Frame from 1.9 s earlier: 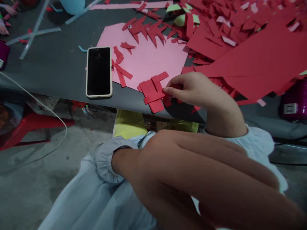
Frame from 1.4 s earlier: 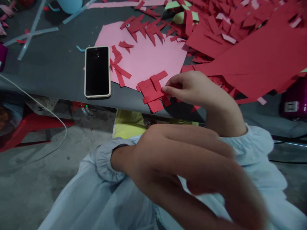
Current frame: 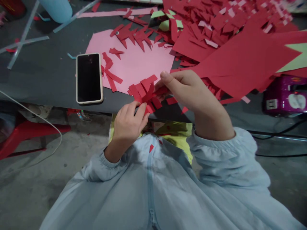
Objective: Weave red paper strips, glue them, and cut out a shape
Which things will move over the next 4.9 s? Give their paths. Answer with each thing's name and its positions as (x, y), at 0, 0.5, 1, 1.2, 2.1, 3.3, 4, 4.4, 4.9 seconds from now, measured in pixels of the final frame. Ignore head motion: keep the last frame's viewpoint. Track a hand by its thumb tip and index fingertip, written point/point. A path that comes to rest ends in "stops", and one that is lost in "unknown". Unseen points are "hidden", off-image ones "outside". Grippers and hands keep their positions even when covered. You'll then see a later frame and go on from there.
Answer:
left hand: (147, 114)/(145, 105) (147, 112)/(144, 101) (146, 110)/(144, 103) (145, 109)/(146, 98) (132, 113)/(139, 110) (143, 107)/(142, 98) (144, 100)/(140, 102) stops
right hand: (157, 70)/(153, 93) (154, 75)/(154, 93) (157, 92)/(150, 94) (156, 92)/(148, 93) (147, 90)/(144, 86) (146, 87)/(148, 86) (159, 109)/(157, 109) (156, 110)/(155, 112) (154, 102)/(153, 104)

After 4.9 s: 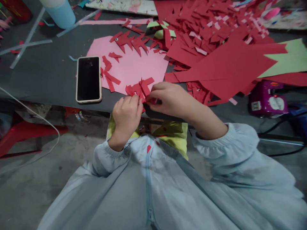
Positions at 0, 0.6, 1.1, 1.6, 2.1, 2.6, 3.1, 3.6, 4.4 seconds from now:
left hand: (140, 100)/(137, 103) (143, 105)/(142, 101) (142, 105)/(142, 100) (141, 105)/(141, 100) (139, 106)/(140, 100) (139, 106)/(141, 100) (140, 106)/(141, 101) (142, 108)/(142, 105) (137, 112)/(139, 110)
right hand: (150, 102)/(149, 104) (151, 83)/(153, 87) (149, 92)/(150, 95) (161, 89)/(157, 92) (154, 95)/(151, 95) (151, 101)/(158, 101) (157, 84)/(156, 79) (156, 81)/(155, 81) (154, 97)/(154, 96)

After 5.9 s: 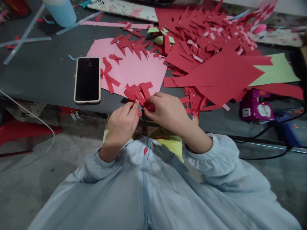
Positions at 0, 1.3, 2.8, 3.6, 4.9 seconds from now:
left hand: (135, 113)/(138, 102) (139, 114)/(142, 104) (155, 122)/(155, 109) (153, 124)/(153, 113) (150, 123)/(153, 114)
right hand: (146, 107)/(149, 107) (154, 94)/(148, 88) (155, 94)/(152, 93) (155, 100)/(155, 97) (158, 102)/(153, 99)

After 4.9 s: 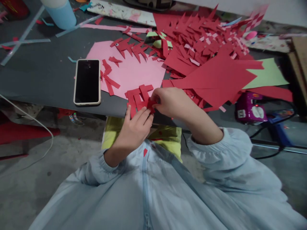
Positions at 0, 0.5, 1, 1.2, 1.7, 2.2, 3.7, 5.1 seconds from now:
woven red paper piece: (140, 99) (140, 99) (140, 99) (141, 99) (141, 100) (142, 102) (145, 122) (150, 125)
left hand: (150, 125)/(153, 116) (150, 125)/(153, 116) (149, 125)/(153, 116) (149, 125)/(153, 116) (148, 126)/(152, 116) (150, 127)/(154, 120) (156, 131)/(153, 124) (153, 124)/(152, 124)
right hand: (158, 104)/(152, 101) (153, 105)/(155, 104) (155, 106)/(151, 102) (152, 106)/(155, 106) (149, 94)/(153, 99) (149, 100)/(155, 101) (150, 118)/(157, 122) (164, 108)/(165, 115)

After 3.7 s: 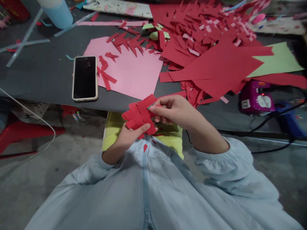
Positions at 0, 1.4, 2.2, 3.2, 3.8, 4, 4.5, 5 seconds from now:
woven red paper piece: (141, 116) (145, 118) (144, 112) (147, 115) (148, 118) stops
left hand: (151, 124)/(149, 118) (147, 116)/(148, 117) (147, 114)/(145, 111) (146, 115)/(151, 118) (146, 114)/(150, 116) (145, 113)/(149, 116) (147, 115)/(148, 115) (150, 119)/(150, 116)
right hand: (145, 111)/(153, 115) (157, 100)/(160, 107) (149, 120)/(154, 122) (150, 127)/(155, 129) (154, 124)/(155, 128) (154, 123)/(159, 130) (152, 124)/(154, 128) (162, 112)/(167, 117)

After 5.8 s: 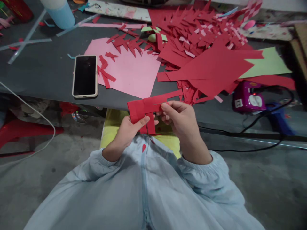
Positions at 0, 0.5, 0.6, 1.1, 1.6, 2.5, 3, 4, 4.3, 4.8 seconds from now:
woven red paper piece: (143, 114) (143, 113) (143, 113) (142, 113) (142, 112) (134, 89) stops
folded red paper strip: (169, 95) (169, 95) (169, 95) (169, 95) (169, 95) (169, 95) (166, 95) (160, 95) (157, 101) (157, 107)
left hand: (153, 117)/(153, 114) (151, 116)/(152, 113) (150, 116)/(152, 113) (150, 115)/(152, 113) (152, 115)/(152, 113) (143, 115)/(146, 118) (153, 120)/(154, 124) (152, 111)/(147, 110) (148, 116)/(144, 112) (143, 118)/(141, 115)
right hand: (159, 104)/(162, 112) (158, 105)/(158, 113) (161, 101)/(161, 111) (165, 98)/(162, 109) (156, 103)/(159, 110) (153, 79)/(154, 80) (178, 95)/(171, 91) (153, 106)/(159, 111) (152, 110)/(156, 114) (156, 111)/(157, 114)

